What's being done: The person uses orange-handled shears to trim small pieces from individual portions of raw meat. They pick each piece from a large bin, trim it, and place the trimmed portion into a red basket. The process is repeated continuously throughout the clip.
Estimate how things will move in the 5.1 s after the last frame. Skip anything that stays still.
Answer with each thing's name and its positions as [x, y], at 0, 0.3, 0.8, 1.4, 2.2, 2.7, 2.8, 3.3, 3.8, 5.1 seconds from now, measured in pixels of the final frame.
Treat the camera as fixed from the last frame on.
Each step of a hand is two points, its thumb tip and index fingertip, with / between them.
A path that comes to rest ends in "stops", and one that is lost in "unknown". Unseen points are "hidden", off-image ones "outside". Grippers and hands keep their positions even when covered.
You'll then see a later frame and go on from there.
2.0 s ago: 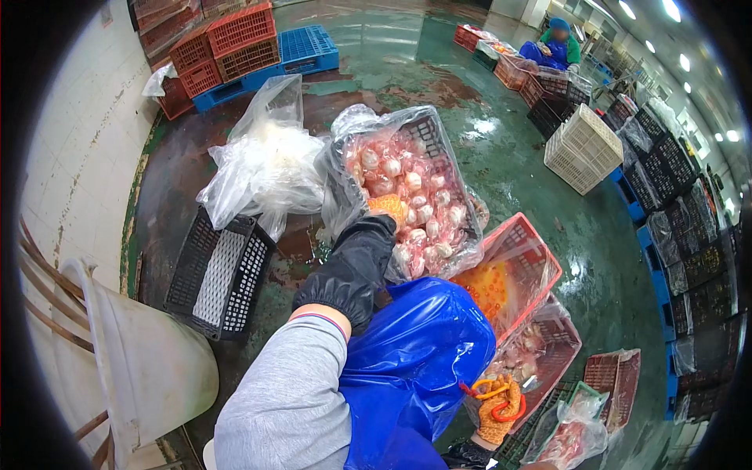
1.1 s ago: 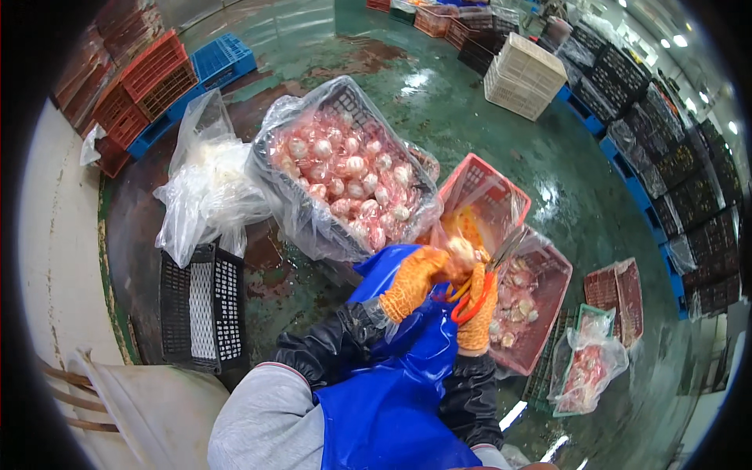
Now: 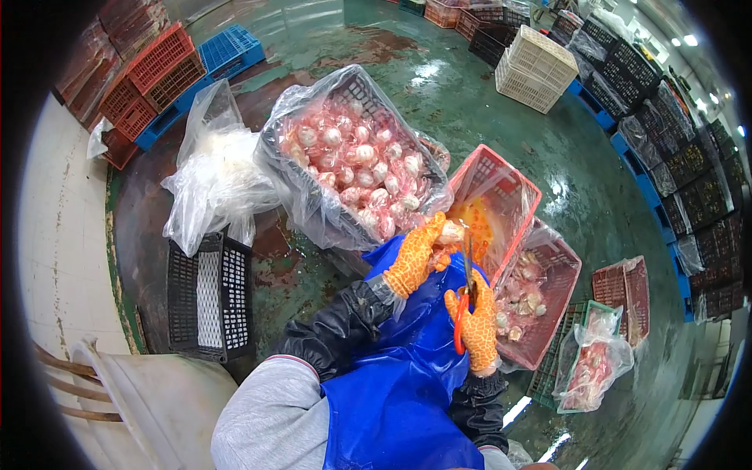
orange-handled shears: [466, 294] [461, 290] [467, 282] [467, 266] [511, 329] [504, 337] [502, 340] [499, 286] [478, 266] [459, 286]
plastic-wrapped food piece: [450, 233] [458, 236] [452, 238] [455, 224] [515, 296] hidden hidden hidden hidden hidden
plastic-wrapped food piece: hidden hidden hidden hidden hidden hidden [359, 172] [410, 194] [453, 230] [442, 215]
left hand: [439, 218]/[458, 234] [452, 226]/[466, 241] [448, 223]/[459, 234] [455, 214]/[458, 219] [394, 151]/[380, 120] [360, 146]/[365, 146] [360, 149]/[363, 150] [389, 174]/[422, 187] [438, 210]/[470, 212] [445, 228]/[454, 237]
right hand: [450, 295]/[474, 274] [444, 292]/[457, 276] [462, 280]/[448, 277] [482, 247]/[445, 254] [509, 322]/[508, 309] [500, 329]/[506, 312] [501, 330]/[503, 315] [493, 276]/[510, 254] [472, 256]/[474, 243] [440, 287]/[453, 267]

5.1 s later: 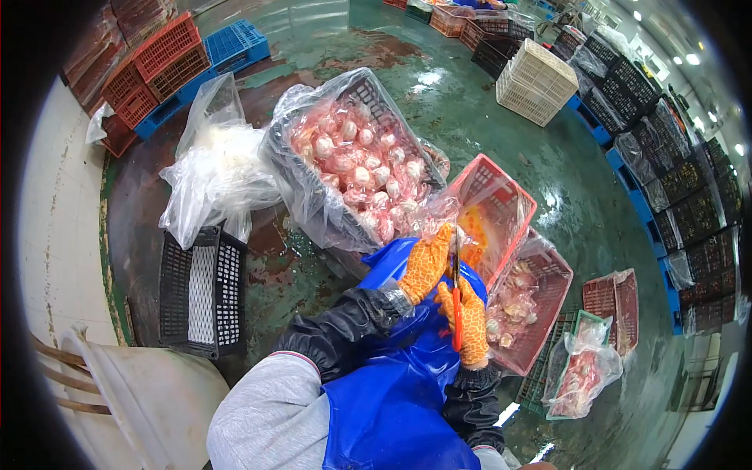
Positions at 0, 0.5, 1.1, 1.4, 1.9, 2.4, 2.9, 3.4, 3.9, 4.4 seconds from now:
orange-handled shears: [456, 291] [464, 282] [466, 257] [503, 285] [497, 323] [473, 286] [479, 280] [456, 287] [460, 284] [456, 276]
plastic-wrapped food piece: [442, 221] [450, 234] [456, 212] hidden hidden hidden hidden hidden hidden hidden
plastic-wrapped food piece: hidden hidden hidden hidden hidden [429, 204] [465, 252] [433, 215] [449, 216] [444, 214]
left hand: [445, 234]/[452, 244] [448, 226]/[455, 238] [473, 216]/[459, 223] [432, 196]/[420, 172] [347, 181]/[336, 172] [412, 190]/[433, 196] [464, 267]/[461, 272] [424, 207]/[429, 216] [446, 222]/[450, 230] [447, 220]/[446, 225]
right hand: [437, 291]/[450, 273] [459, 279]/[447, 277] [471, 235]/[456, 240] [511, 271]/[495, 262] [509, 314]/[501, 303] [483, 272]/[467, 259] [465, 276]/[480, 259] [439, 281]/[455, 260] [444, 275]/[449, 263] [465, 255]/[441, 262]

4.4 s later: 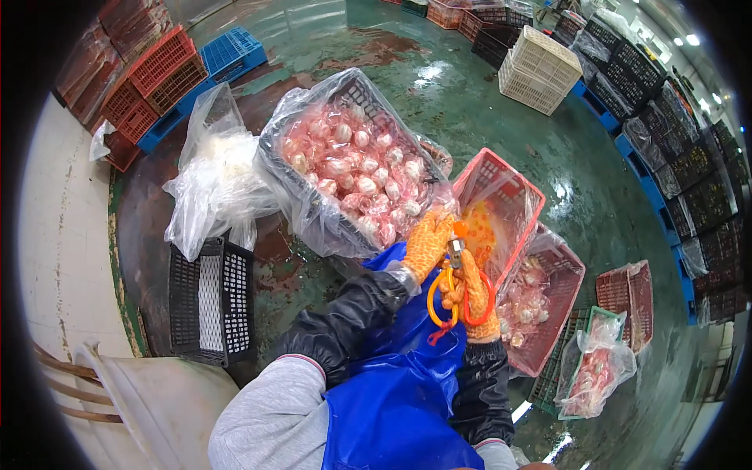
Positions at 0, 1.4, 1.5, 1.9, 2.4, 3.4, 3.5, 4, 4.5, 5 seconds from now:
orange-handled shears: [459, 280] [497, 305] [497, 289] [496, 272] [483, 267] [462, 303] [462, 302] [473, 296] [467, 280] [469, 265]
plastic-wrapped food piece: hidden [386, 175] [417, 200] [470, 240] [460, 257] [446, 238] [446, 238] [449, 249] [457, 226] [455, 212]
left hand: [450, 220]/[449, 225] [353, 160]/[362, 161] [383, 182]/[393, 187] [436, 226]/[463, 226] [465, 259]/[467, 273] [447, 237]/[453, 250] [449, 238]/[454, 251] [450, 237]/[456, 238] [451, 234]/[458, 232] [467, 216]/[460, 218]
right hand: [469, 257]/[444, 264] [487, 294]/[497, 277] [482, 281]/[500, 260] [486, 266]/[488, 255] [466, 272]/[476, 255] [444, 300]/[457, 285] [444, 299]/[457, 284] [469, 292]/[454, 293] [483, 264]/[452, 271] [478, 242]/[454, 250]

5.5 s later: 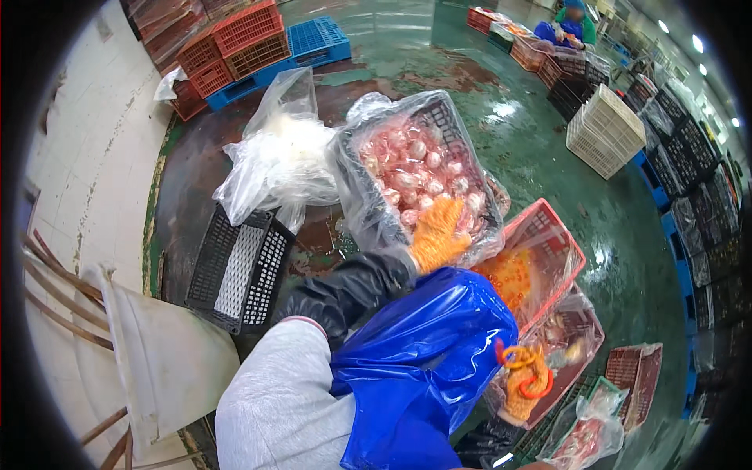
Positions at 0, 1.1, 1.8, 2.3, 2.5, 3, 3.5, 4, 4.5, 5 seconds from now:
orange-handled shears: [525, 367] [492, 295] [512, 312] [506, 309] [514, 310] [503, 303] [508, 310] [509, 318] [481, 325] [490, 324]
plastic-wrapped food piece: hidden [483, 245] [491, 301] [484, 272] [497, 300] [479, 281] [495, 303] [482, 272] [488, 265] [490, 267]
left hand: [468, 238]/[461, 202] [480, 253]/[480, 251] [496, 293]/[505, 295] [478, 259]/[491, 261] [498, 283]/[510, 292] [473, 266]/[480, 282] [494, 292]/[492, 308] [475, 262]/[480, 284] [482, 269]/[482, 256] [488, 270]/[491, 270]
right hand: [536, 359]/[538, 344] [500, 298]/[521, 279] [508, 305]/[512, 298] [501, 307]/[519, 297] [510, 304]/[512, 301] [493, 306]/[520, 294] [498, 310]/[501, 305] [502, 310]/[504, 300] [467, 317]/[482, 304] [476, 317]/[484, 306]

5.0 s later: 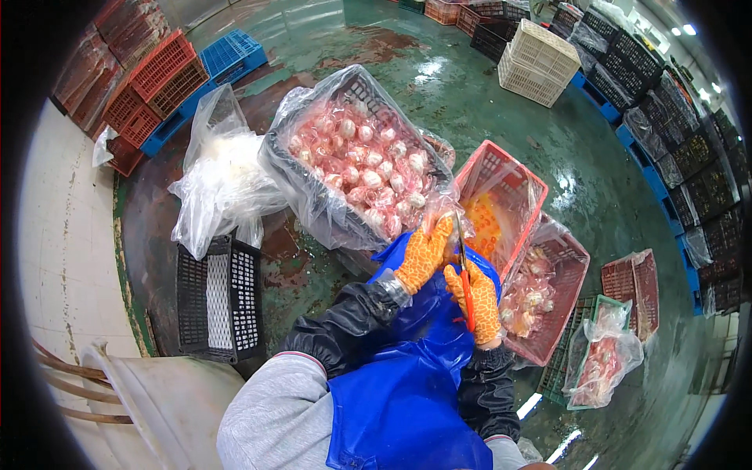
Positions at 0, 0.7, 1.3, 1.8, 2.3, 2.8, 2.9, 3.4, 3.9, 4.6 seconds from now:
orange-handled shears: [465, 277] [469, 262] [515, 319] [483, 272] [487, 259] [482, 269] [484, 267] [464, 282] [471, 274] [471, 269]
plastic-wrapped food piece: [448, 221] [451, 200] [528, 285] hidden hidden hidden hidden hidden hidden hidden
plastic-wrapped food piece: hidden hidden hidden [412, 194] [456, 255] [452, 255] [454, 254] [446, 222] [454, 225] [450, 208]
left hand: [446, 225]/[450, 224] [460, 208]/[447, 208] [365, 195]/[356, 189] [383, 192]/[388, 192] [441, 237]/[452, 239] [461, 253]/[469, 264] [456, 250]/[466, 258] [439, 220]/[445, 223] [451, 224]/[456, 232] [463, 220]/[443, 214]
right hand: [448, 274]/[454, 262] [466, 240]/[454, 253] [520, 310]/[518, 296] [474, 263]/[491, 240] [473, 255]/[473, 244] [471, 260]/[477, 244] [472, 258]/[478, 242] [446, 279]/[453, 260] [457, 277]/[458, 265] [471, 243]/[451, 256]

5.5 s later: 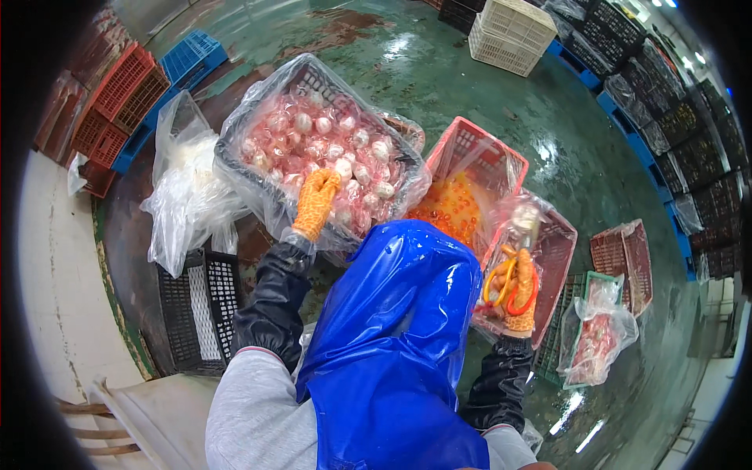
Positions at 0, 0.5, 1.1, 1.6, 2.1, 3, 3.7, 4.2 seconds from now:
orange-handled shears: [515, 277] [465, 276] [474, 255] [455, 275] [437, 279] [444, 254] [499, 303] [480, 304]
plastic-wrapped food piece: [338, 172] [426, 212] [438, 252] [404, 216] [418, 226] [420, 193] [512, 273] hidden
left hand: [337, 181]/[339, 183] [411, 221]/[417, 215] [426, 231]/[440, 239] [398, 210]/[409, 226] [416, 228]/[423, 223] [434, 201]/[423, 203] [365, 226]/[352, 210] [371, 206]/[367, 195]
right hand: [516, 261]/[504, 256] [461, 265]/[480, 240] [453, 253]/[460, 236] [432, 275]/[448, 252] [417, 281]/[426, 263] [446, 226]/[425, 238] [492, 298]/[499, 282] [478, 287]/[480, 271]

